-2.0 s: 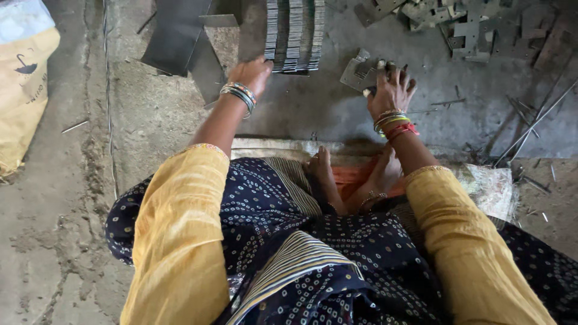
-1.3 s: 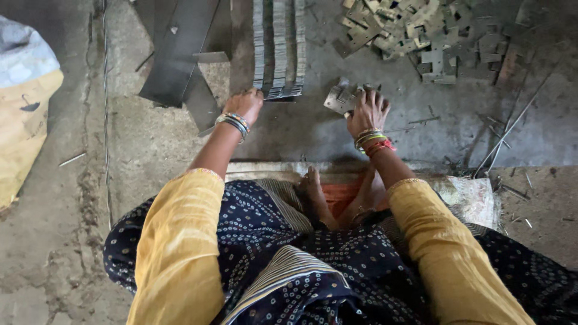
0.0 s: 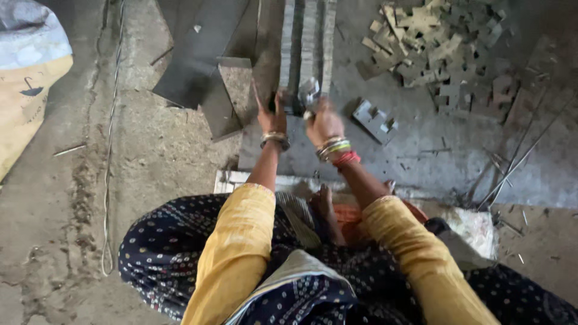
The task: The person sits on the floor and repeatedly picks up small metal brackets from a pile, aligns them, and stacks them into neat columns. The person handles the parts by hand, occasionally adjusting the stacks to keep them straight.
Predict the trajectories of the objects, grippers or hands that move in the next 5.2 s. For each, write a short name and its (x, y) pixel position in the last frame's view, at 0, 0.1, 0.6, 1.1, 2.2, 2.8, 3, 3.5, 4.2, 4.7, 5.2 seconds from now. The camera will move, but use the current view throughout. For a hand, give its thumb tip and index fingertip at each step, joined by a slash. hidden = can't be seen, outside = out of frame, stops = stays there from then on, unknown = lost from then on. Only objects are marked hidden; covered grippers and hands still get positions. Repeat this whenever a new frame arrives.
small stack of E-shaped metal brackets: (374, 122) (374, 122) (374, 122) (374, 122) (374, 122) (477, 114) (472, 120) (469, 140) (469, 107) (402, 128) (395, 134)
E-shaped metal bracket: (310, 91) (317, 81) (349, 110) (346, 94) (356, 106) hidden hidden hidden hidden hidden hidden
left hand: (275, 94)/(259, 90) (277, 91)/(265, 89) (282, 94)/(277, 91) (282, 97)/(276, 93) (284, 99)/(280, 96) (271, 109)/(263, 107) (274, 107)/(263, 117) (289, 110)/(269, 106) (372, 117)/(370, 96) (299, 79)/(283, 64) (196, 121)/(179, 113)
right hand: (307, 111)/(318, 100) (314, 105)/(329, 89) (342, 108)/(350, 102) (341, 105)/(351, 94) (351, 119)/(357, 111) (367, 140)/(378, 118) (370, 134)/(376, 122) (367, 154)/(369, 139) (375, 124)/(381, 115) (388, 137)/(392, 121) (387, 143)/(392, 125)

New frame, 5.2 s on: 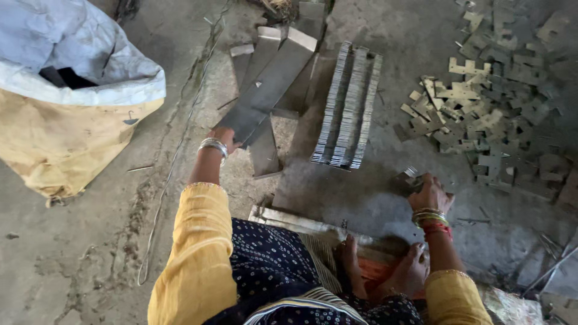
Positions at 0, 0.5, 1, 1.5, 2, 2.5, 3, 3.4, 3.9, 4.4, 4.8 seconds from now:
long metal strip with bent ends: (268, 87) (267, 92) (266, 106) (268, 109) (265, 105) (243, 80) (193, 51) (223, 94) (218, 98) (229, 90) (249, 47)
left hand: (242, 147)/(231, 138) (238, 158)/(233, 151) (228, 175)/(228, 162) (229, 168)/(232, 161) (237, 149)/(234, 142) (211, 85)/(202, 84) (191, 77)/(179, 81) (231, 148)/(232, 144) (227, 165)/(227, 163) (232, 143)/(230, 141) (263, 130)/(263, 125)
right hand: (418, 195)/(425, 178) (418, 195)/(423, 180) (415, 192)/(420, 178) (413, 189)/(418, 178) (407, 197)/(416, 179) (411, 191)/(417, 181) (414, 193)/(422, 177) (409, 185)/(423, 177) (411, 187)/(423, 173) (412, 191)/(421, 182) (410, 195)/(418, 182)

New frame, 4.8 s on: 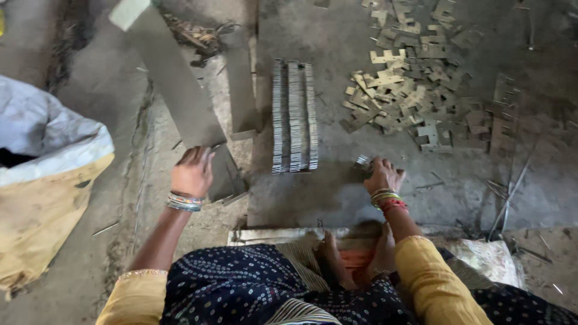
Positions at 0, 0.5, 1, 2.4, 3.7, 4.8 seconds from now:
long metal strip with bent ends: (173, 79) (287, 111) (289, 113) (292, 118) (275, 156) (275, 156)
small stack of E-shaped metal brackets: (364, 166) (363, 167) (361, 166) (361, 168) (395, 157) hidden
left hand: (211, 154)/(210, 150) (287, 180)/(294, 173) (293, 178)/(298, 176) (291, 183)/(293, 185) (298, 222)/(310, 190) (269, 248)/(275, 222)
right hand: (372, 178)/(375, 164) (370, 180)/(374, 162) (368, 182)/(370, 165) (372, 182)/(371, 166) (386, 174)/(388, 172) (370, 200)/(371, 187)

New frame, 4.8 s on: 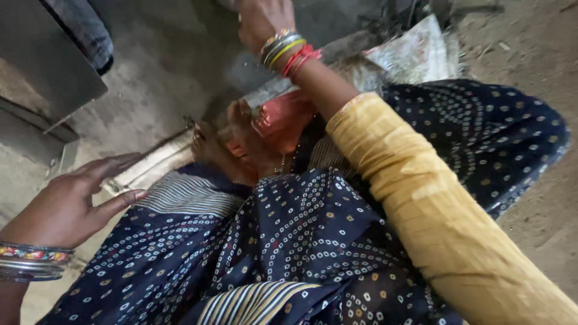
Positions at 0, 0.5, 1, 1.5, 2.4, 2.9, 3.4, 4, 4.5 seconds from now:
long metal strip with bent ends: (41, 59) (41, 59) (41, 59) outside outside outside outside outside outside
small stack of E-shaped metal brackets: hidden hidden outside (219, 8) (243, 15) (232, 17) outside outside outside
left hand: (143, 195)/(132, 155) (142, 198)/(127, 164) (151, 184)/(138, 152) (138, 135)/(122, 87) (129, 107)/(136, 100) (142, 95)/(142, 92) (145, 149)/(145, 136) (161, 145)/(159, 132) (136, 173)/(135, 138)
right hand: (255, 37)/(248, 14) (247, 14)/outside (232, 39)/(223, 5) (254, 47)/(246, 12) (272, 42)/(270, 11) (249, 22)/outside (63, 80)/(17, 71) outside outside

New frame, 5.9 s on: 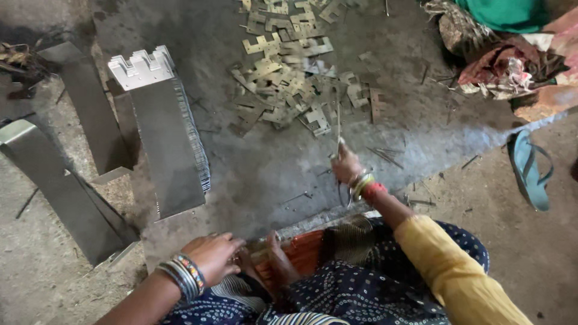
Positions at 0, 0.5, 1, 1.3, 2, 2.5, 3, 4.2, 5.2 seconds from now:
thin bent metal rod: (339, 135) (394, 169) (403, 169) (405, 59) (383, 132) (263, 109) (288, 153) outside (308, 76)
pile of loose metal brackets: (287, 74) (287, 74) (287, 74) (287, 74) (287, 74) (276, 90) (287, 116) (294, 96) (288, 90)
left hand: (237, 271)/(240, 244) (236, 270)/(239, 243) (235, 268)/(239, 242) (232, 269)/(239, 240) (228, 274)/(230, 247) (235, 280)/(236, 259) (234, 287)/(231, 268) (192, 286)/(191, 259) (167, 292)/(162, 266)
right hand: (337, 146)/(339, 146) (386, 165)/(393, 155) (395, 174)/(398, 163) (398, 80)/(401, 84) (408, 180)/(414, 157) (298, 132)/(295, 107) (346, 181)/(345, 160) (303, 15)/(318, 6) (336, 90)/(337, 82)

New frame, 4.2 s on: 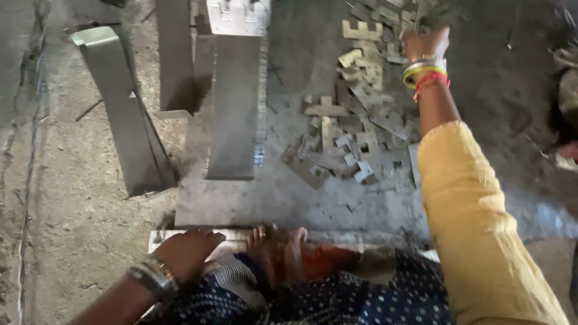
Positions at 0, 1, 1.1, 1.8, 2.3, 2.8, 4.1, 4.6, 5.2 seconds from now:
thin bent metal rod: (418, 18) (403, 103) (401, 111) (474, 27) (422, 87) (460, 86) (463, 23) outside (391, 117)
pile of loose metal brackets: (366, 113) (360, 105) (362, 113) (380, 104) (367, 107) (358, 106) (365, 110) (363, 109) (353, 102)
left hand: (216, 265)/(223, 239) (192, 261)/(194, 235) (193, 260)/(196, 234) (198, 258)/(200, 238) (197, 260)/(204, 238) (210, 254)/(211, 234) (205, 256)/(211, 232) (203, 260)/(205, 239) (256, 203)/(254, 196)
right hand: (407, 34)/(426, 29) (414, 119)/(417, 111) (414, 151)/(419, 139) (461, 34)/(473, 33) (418, 105)/(421, 94) (443, 123)/(451, 111) (428, 59)/(431, 63) (414, 7)/(425, 2) (397, 157)/(400, 139)

